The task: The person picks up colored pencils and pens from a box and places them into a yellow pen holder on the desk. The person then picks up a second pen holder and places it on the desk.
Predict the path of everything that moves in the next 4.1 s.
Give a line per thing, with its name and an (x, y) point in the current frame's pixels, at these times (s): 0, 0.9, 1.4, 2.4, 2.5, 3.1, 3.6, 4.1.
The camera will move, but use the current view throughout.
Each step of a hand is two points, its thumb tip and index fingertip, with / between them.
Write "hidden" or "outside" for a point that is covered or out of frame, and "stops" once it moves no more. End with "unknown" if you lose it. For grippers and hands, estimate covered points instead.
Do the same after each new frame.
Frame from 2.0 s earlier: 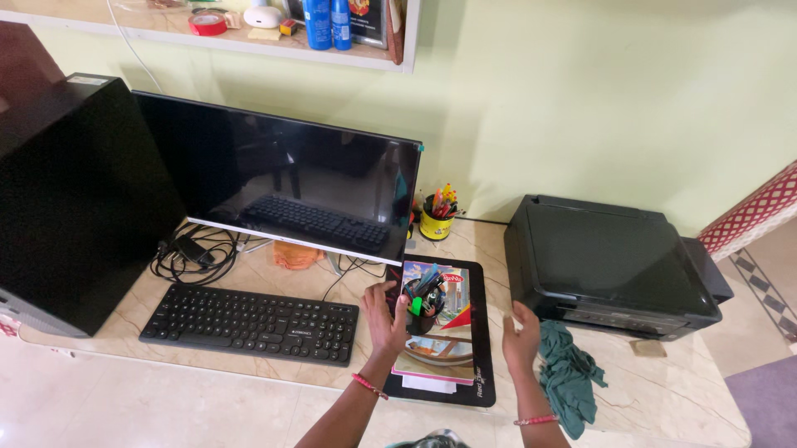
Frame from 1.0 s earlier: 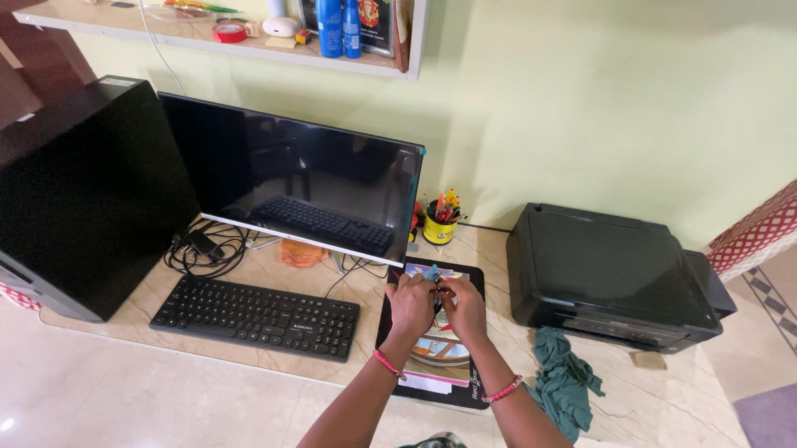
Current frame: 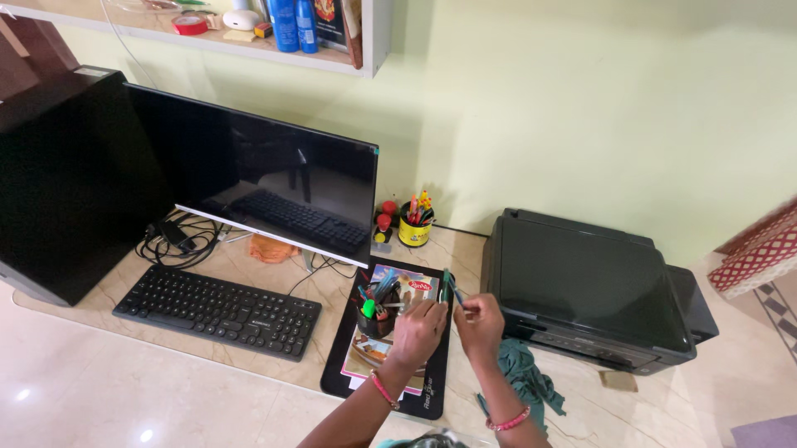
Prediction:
green pen: (443, 289) (419, 326) (414, 326) (386, 334) stops
blue and grey pen: (458, 296) (431, 332) (426, 328) (404, 343) (404, 343) (404, 343) (404, 343) hidden
slim white pen: hidden hidden hidden (400, 306) (397, 306) (412, 297) (426, 288) (438, 312)
left hand: (444, 312)/(443, 309) (416, 367)/(415, 357) (410, 368)/(411, 359) (378, 321)/(377, 317) (369, 311)/(366, 304) (387, 321)/(388, 312) (397, 285)/(396, 277) (419, 336)/(418, 336)
right hand: (459, 307)/(466, 303) (424, 359)/(430, 355) (424, 359)/(427, 352) (416, 308)/(415, 297) (413, 313)/(408, 295) (399, 309)/(399, 303) (444, 290)/(446, 287) (444, 325)/(448, 330)

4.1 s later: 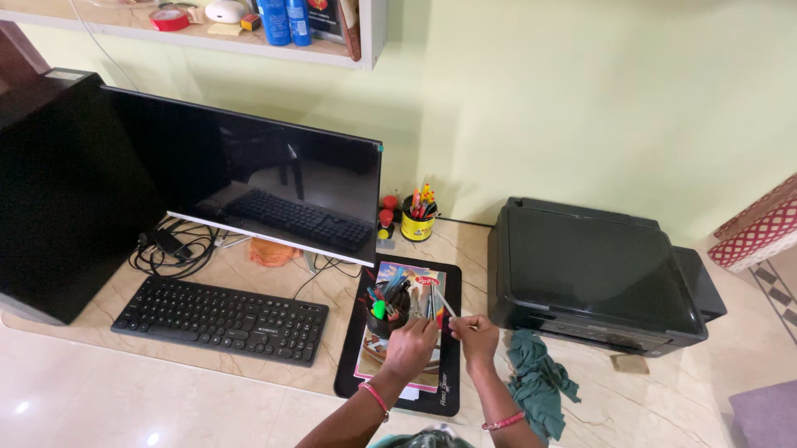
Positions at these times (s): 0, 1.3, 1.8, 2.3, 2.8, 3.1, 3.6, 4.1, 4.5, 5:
green highlighter: (379, 309) (382, 305) (379, 303) (383, 297) (366, 276) (347, 271) (364, 289) (365, 289) (365, 297) (437, 283)
teal pen: hidden hidden hidden hidden (394, 290) (392, 294) (375, 307) (379, 305) (382, 303) (468, 277)
left hand: (432, 333)/(431, 334) (370, 301)/(365, 306) (381, 306)/(370, 300) (378, 298)/(371, 294) (355, 272)/(347, 266) (337, 264)/(335, 257) (358, 275)/(351, 267) (360, 274)/(350, 265) (361, 283)/(350, 275) (438, 312)/(435, 302)
right hand: (454, 319)/(458, 323) (399, 314)/(407, 299) (386, 317)/(390, 307) (388, 315)/(394, 306) (397, 307)/(404, 300) (391, 315)/(399, 304) (379, 292)/(376, 284) (375, 304)/(369, 306) (375, 286)/(382, 286) (470, 280)/(470, 274)

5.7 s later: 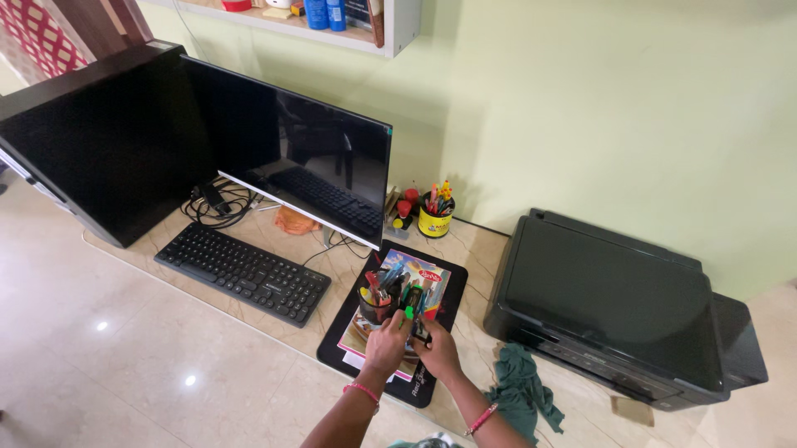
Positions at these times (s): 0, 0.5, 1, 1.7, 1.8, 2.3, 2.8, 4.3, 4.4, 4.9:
light blue pen: hidden hidden (385, 270) (391, 267) (392, 267) (392, 261) (392, 233) (435, 307) stops
black pen: hidden hidden hidden (401, 275) (400, 276) (392, 274) (417, 266) (441, 315) stops
left hand: (402, 336)/(409, 322) (409, 331)/(406, 327) (369, 268)/(369, 266) (383, 270)/(393, 260) (383, 270)/(390, 260) (379, 262)/(382, 251) (379, 235)/(380, 223) (425, 345)/(432, 329) (427, 345)/(432, 329) (433, 339)/(434, 332)
right hand: (412, 342)/(419, 315) (418, 327)/(421, 312) (407, 282)/(408, 262) (389, 281)/(397, 273) (389, 280)/(399, 273) (392, 274)/(397, 270) (431, 268)/(436, 263) (436, 343)/(443, 333) (435, 342)/(443, 332) (442, 329)/(446, 323)

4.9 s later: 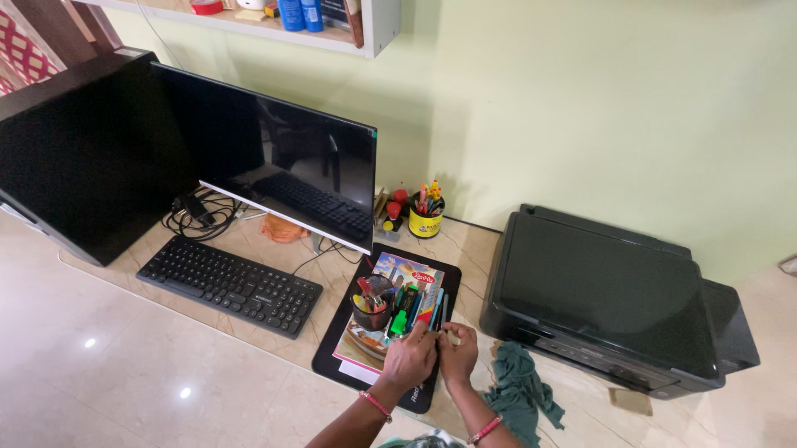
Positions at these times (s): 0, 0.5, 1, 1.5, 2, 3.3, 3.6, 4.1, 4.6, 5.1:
white pen with blue cap: hidden hidden (383, 280) (408, 267) (452, 295) (475, 332) (475, 339) stops
grey pen: hidden hidden (373, 279) (378, 265) (430, 299) (447, 312) (447, 312) hidden hidden hidden
left hand: (434, 346)/(434, 339) (385, 293)/(382, 280) (370, 281)/(371, 275) (372, 262)/(375, 255) (419, 322)/(425, 316) (419, 344)/(426, 341) (420, 345)/(417, 343) (352, 274)/(354, 268) (354, 295)/(365, 286) (358, 299)/(363, 292)
right hand: (442, 333)/(445, 328) (406, 301)/(400, 274) (385, 286)/(381, 276) (420, 269)/(426, 265) (462, 316)/(463, 318) (456, 345)/(459, 344) (443, 334)/(448, 335) (378, 300)/(388, 291) (365, 305)/(374, 294) (364, 307)/(373, 295)

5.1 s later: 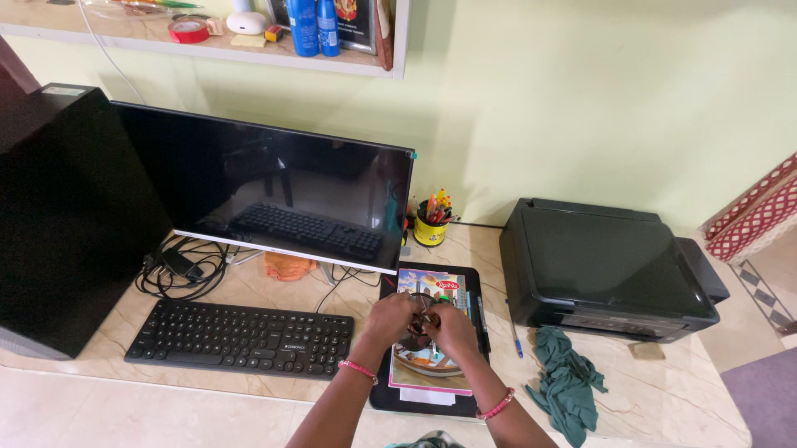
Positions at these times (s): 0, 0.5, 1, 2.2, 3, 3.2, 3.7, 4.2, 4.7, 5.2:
thin silver pen: hidden (419, 307) (422, 284) (399, 294) (395, 295) (395, 293) (399, 289) (444, 283) (515, 311) (502, 324)
bunch of orange pens: hidden hidden hidden hidden (430, 339) (432, 334) (435, 320) (487, 304) (516, 335) (516, 336)
left hand: (408, 322)/(411, 315) (406, 303)/(410, 300) (404, 288)/(405, 279) (386, 307)/(384, 303) (387, 303)/(385, 300) (385, 303)/(384, 299) (390, 298)/(391, 294) (437, 294)/(433, 287) (510, 326)/(509, 322) (496, 348)/(498, 342)
right hand: (425, 329)/(428, 315) (429, 323)/(433, 310) (436, 322)/(437, 315) (410, 326)/(412, 324) (440, 342)/(422, 330) (441, 345)/(426, 328) (438, 339)/(439, 310) (503, 316)/(506, 297) (508, 344)/(524, 332) (505, 349)/(518, 335)

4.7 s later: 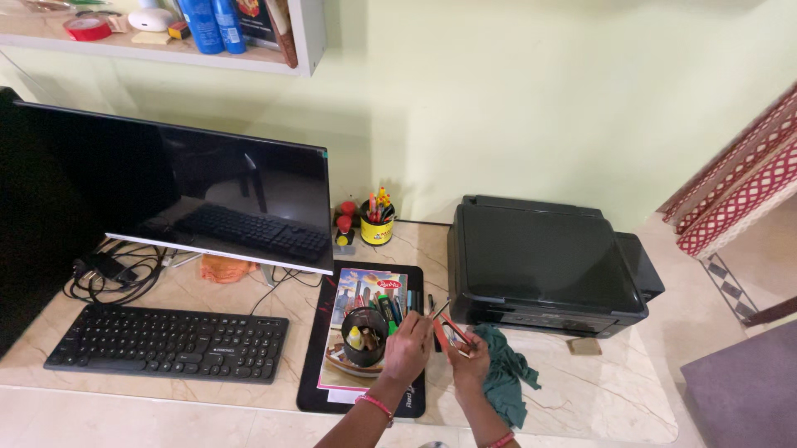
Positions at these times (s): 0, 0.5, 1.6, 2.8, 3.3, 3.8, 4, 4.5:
bunch of orange pens: (450, 335) (450, 335) (437, 332) (427, 333) stops
small yellow glue bottle: (355, 337) (355, 337) (355, 337) (326, 321) (344, 281) (367, 289) stops
small brown stick-shaped item: hidden hidden hidden hidden (378, 307) (396, 307) stops
left hand: (431, 327)/(430, 323) (429, 348)/(431, 342) (430, 317)/(425, 317) (324, 305)/(325, 303) (345, 279)/(342, 276) (365, 298)/(362, 292) (362, 299)/(359, 293) (359, 288)/(361, 282)
right hand: (448, 343)/(465, 331) (446, 348)/(462, 334) (434, 337)/(446, 325) (366, 335)/(363, 331) (376, 303)/(383, 300) (399, 313)/(410, 310) (396, 318)/(406, 315) (395, 312)/(402, 309)

